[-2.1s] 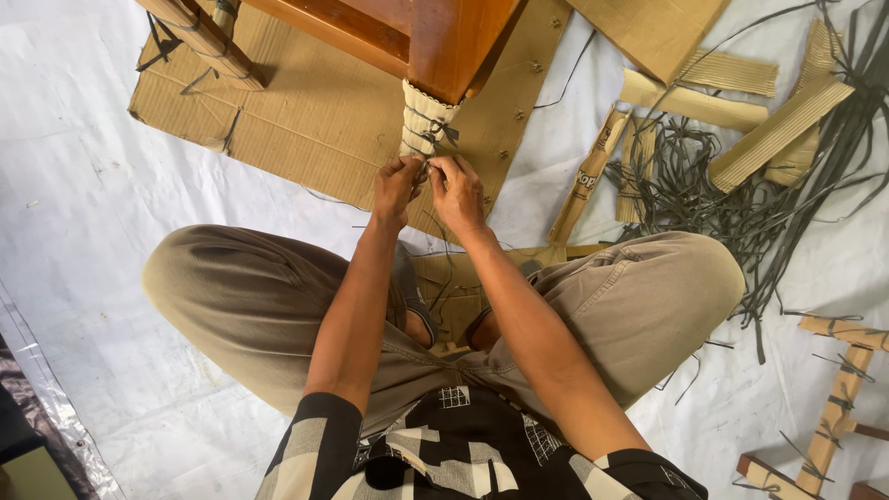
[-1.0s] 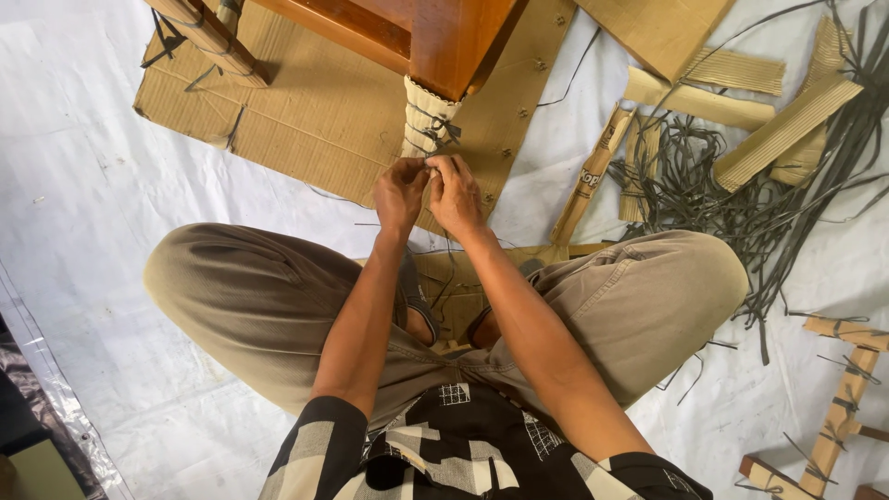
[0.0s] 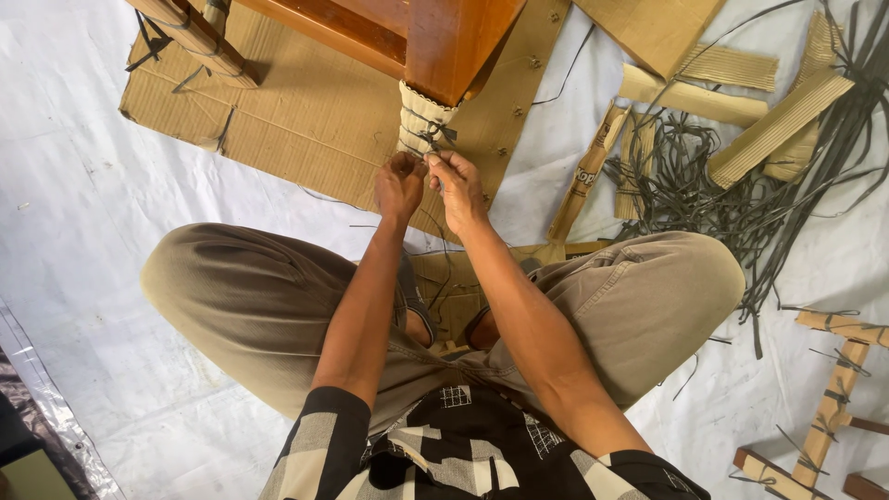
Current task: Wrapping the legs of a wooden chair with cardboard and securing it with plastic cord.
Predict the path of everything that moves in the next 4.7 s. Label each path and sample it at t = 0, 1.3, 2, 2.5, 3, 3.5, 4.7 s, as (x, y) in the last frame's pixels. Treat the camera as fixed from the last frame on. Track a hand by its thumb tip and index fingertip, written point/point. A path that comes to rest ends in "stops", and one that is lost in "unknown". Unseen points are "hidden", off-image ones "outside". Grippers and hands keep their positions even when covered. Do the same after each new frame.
black plastic cord: (422, 157) (420, 174) (416, 166) (414, 176) (414, 176) (414, 176) hidden
black plastic cord: hidden hidden hidden (614, 241) (610, 240) (502, 218) (476, 146)
left hand: (423, 167)/(421, 168) (424, 174)/(412, 158) (431, 166)/(422, 162) (491, 225)/(490, 219) (487, 226)/(487, 220) (494, 203)/(494, 215) (420, 185)/(392, 154)
right hand: (430, 157)/(425, 155) (443, 188)/(440, 191) (509, 207)/(505, 209) (587, 249)/(604, 245) (595, 251)/(608, 245) (497, 228)/(492, 216) (468, 158)/(465, 157)

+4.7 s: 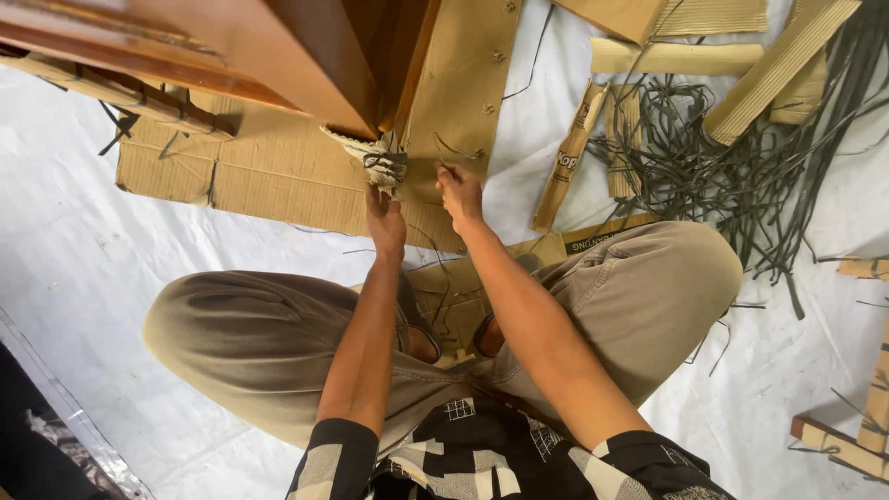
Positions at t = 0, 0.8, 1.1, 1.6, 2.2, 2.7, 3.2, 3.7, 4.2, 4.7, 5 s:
black plastic cord: (444, 156) (427, 165) (432, 154) (404, 153) (397, 193) (391, 210) (399, 204) (401, 202) (399, 194) stops
left hand: (398, 206)/(365, 181) (397, 204)/(378, 178) (365, 179)/(367, 164) (379, 138)/(389, 142) (370, 197)/(365, 200) (390, 202)/(386, 207) (405, 208)/(399, 209) (406, 212)/(405, 209) (397, 203)/(398, 194) (386, 194)/(389, 184) (387, 196)/(392, 187)
right hand: (439, 170)/(437, 168) (416, 174)/(412, 168) (431, 155)/(421, 162) (407, 173)/(402, 174) (421, 196)/(420, 195) (400, 229)/(396, 229) (407, 201)/(405, 196) stops

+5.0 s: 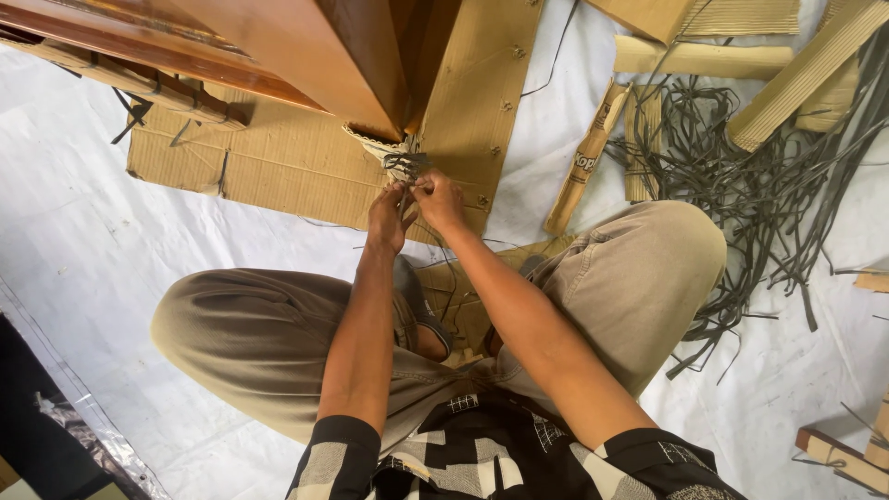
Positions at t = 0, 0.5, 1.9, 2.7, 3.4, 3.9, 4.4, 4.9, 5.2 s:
left hand: (397, 189)/(403, 180) (408, 198)/(405, 189) (382, 186)/(380, 196) (408, 198)/(411, 205) (403, 183)/(407, 188) (404, 182)/(410, 191) (404, 182)/(406, 189) (402, 182)/(401, 186) (391, 176)/(390, 177)
right hand: (413, 189)/(415, 184) (415, 194)/(408, 189) (434, 178)/(436, 179) (413, 190)/(409, 189) (412, 193)/(410, 190) (415, 189)/(416, 184) (413, 191)/(411, 185) (415, 196)/(412, 188) (430, 189)/(430, 187)

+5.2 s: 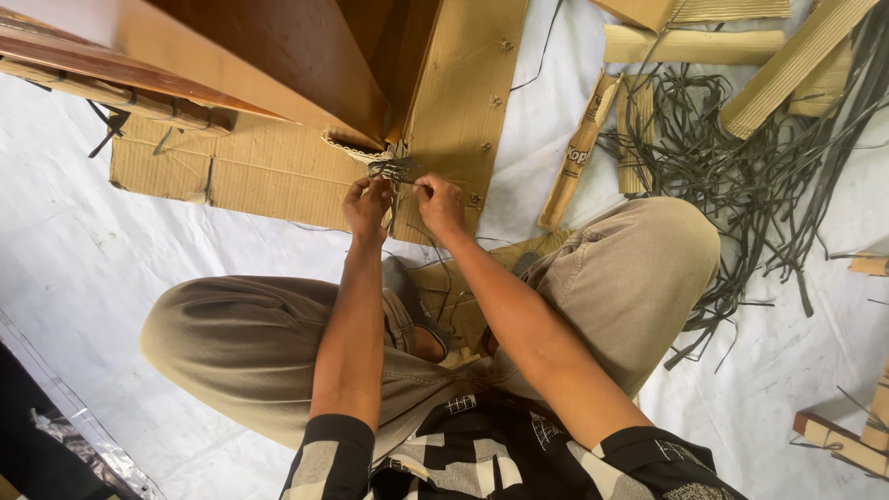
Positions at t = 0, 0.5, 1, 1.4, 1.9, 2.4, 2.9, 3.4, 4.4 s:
wooden chair: (264, 62) (264, 62) (264, 62) (264, 62) (264, 62) (264, 62) (264, 62) (249, 58) (205, 84)
black plastic cord: (399, 186) (395, 189) (393, 193) (395, 192) (395, 197) (373, 212) (373, 212) hidden hidden
large flat cardboard sheet: (308, 160) (308, 160) (308, 160) (308, 160) (308, 160) (308, 160) (308, 160) (308, 160) (270, 155)
left hand: (376, 176)/(375, 178) (370, 174)/(367, 174) (368, 173)/(367, 172) (357, 171)/(352, 167) (335, 148)/(292, 130) (254, 126)/(173, 100) (297, 138)/(194, 115) (385, 130)/(191, 121) (264, 136)/(91, 110)
right hand: (417, 188)/(417, 186) (418, 193)/(419, 193) (405, 210)/(406, 209) (409, 220)/(412, 218) (416, 198)/(418, 194) (460, 29)/(453, 20) outside outside outside

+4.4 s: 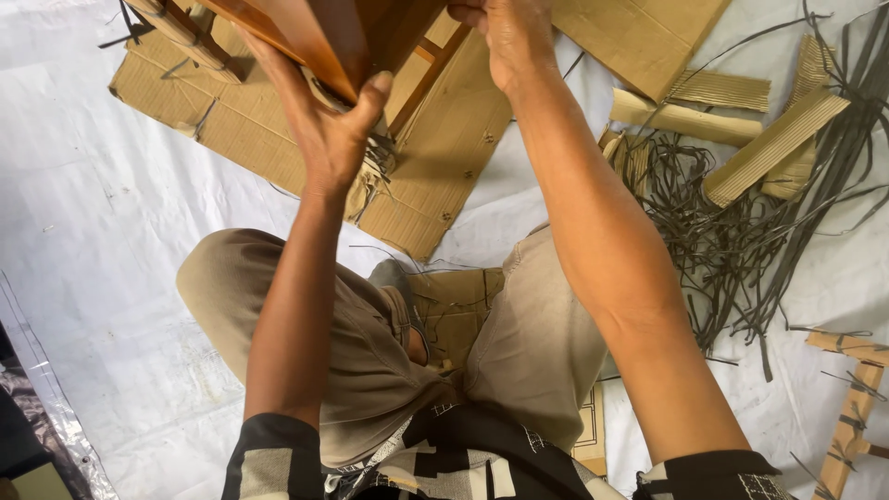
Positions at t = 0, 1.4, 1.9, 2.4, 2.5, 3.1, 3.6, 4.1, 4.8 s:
wooden chair: (333, 42) outside outside outside outside outside outside outside outside
large flat cardboard sheet: (347, 125) (332, 103) (357, 110) (357, 106) (361, 107) (361, 134) (365, 139) (385, 142) (385, 146)
left hand: (385, 90)/(250, 30) (204, 51)/(126, 46) (211, 79)/(172, 68) (170, 56)/(141, 42) (154, 55)/(114, 25) (73, 16)/(83, 27) (79, 15)/(92, 12) (128, 44)/(123, 19) (129, 50)/(71, 39)

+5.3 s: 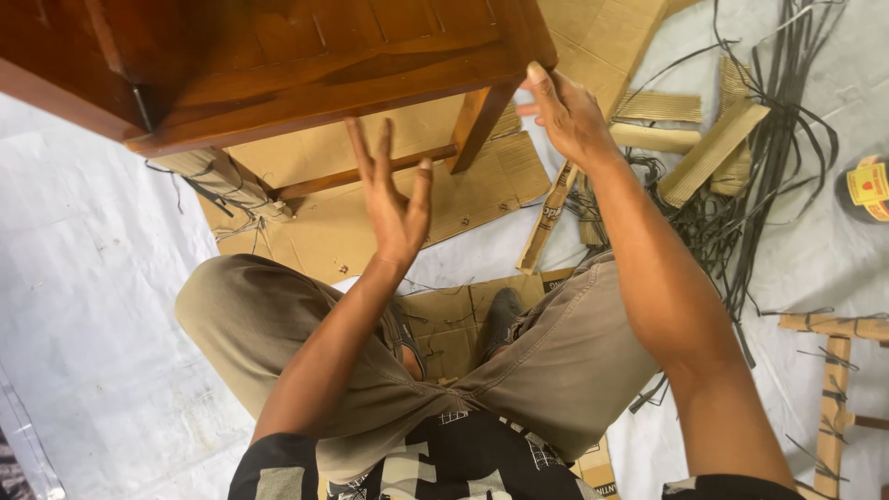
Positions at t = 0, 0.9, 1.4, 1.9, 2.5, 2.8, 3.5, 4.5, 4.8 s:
printed folded cardboard strip: (549, 214) (549, 214) (558, 206) (479, 195) (392, 241) (378, 263) (372, 174) (368, 179) (368, 181)
left hand: (430, 160)/(386, 119) (512, 267)/(516, 252) (481, 257)/(483, 242) (441, 237)/(444, 224) (406, 236)/(393, 203) (374, 226)/(388, 222) (336, 190)/(339, 181) (347, 197)/(339, 187) (344, 196)/(339, 188)
right hand: (538, 75)/(526, 75) (569, 260)/(577, 253) (512, 262)/(518, 250) (450, 260)/(456, 253) (370, 282)/(374, 262) (377, 265)/(371, 247) (440, 172)/(446, 153) (414, 194)/(405, 173) (421, 189)/(410, 161)

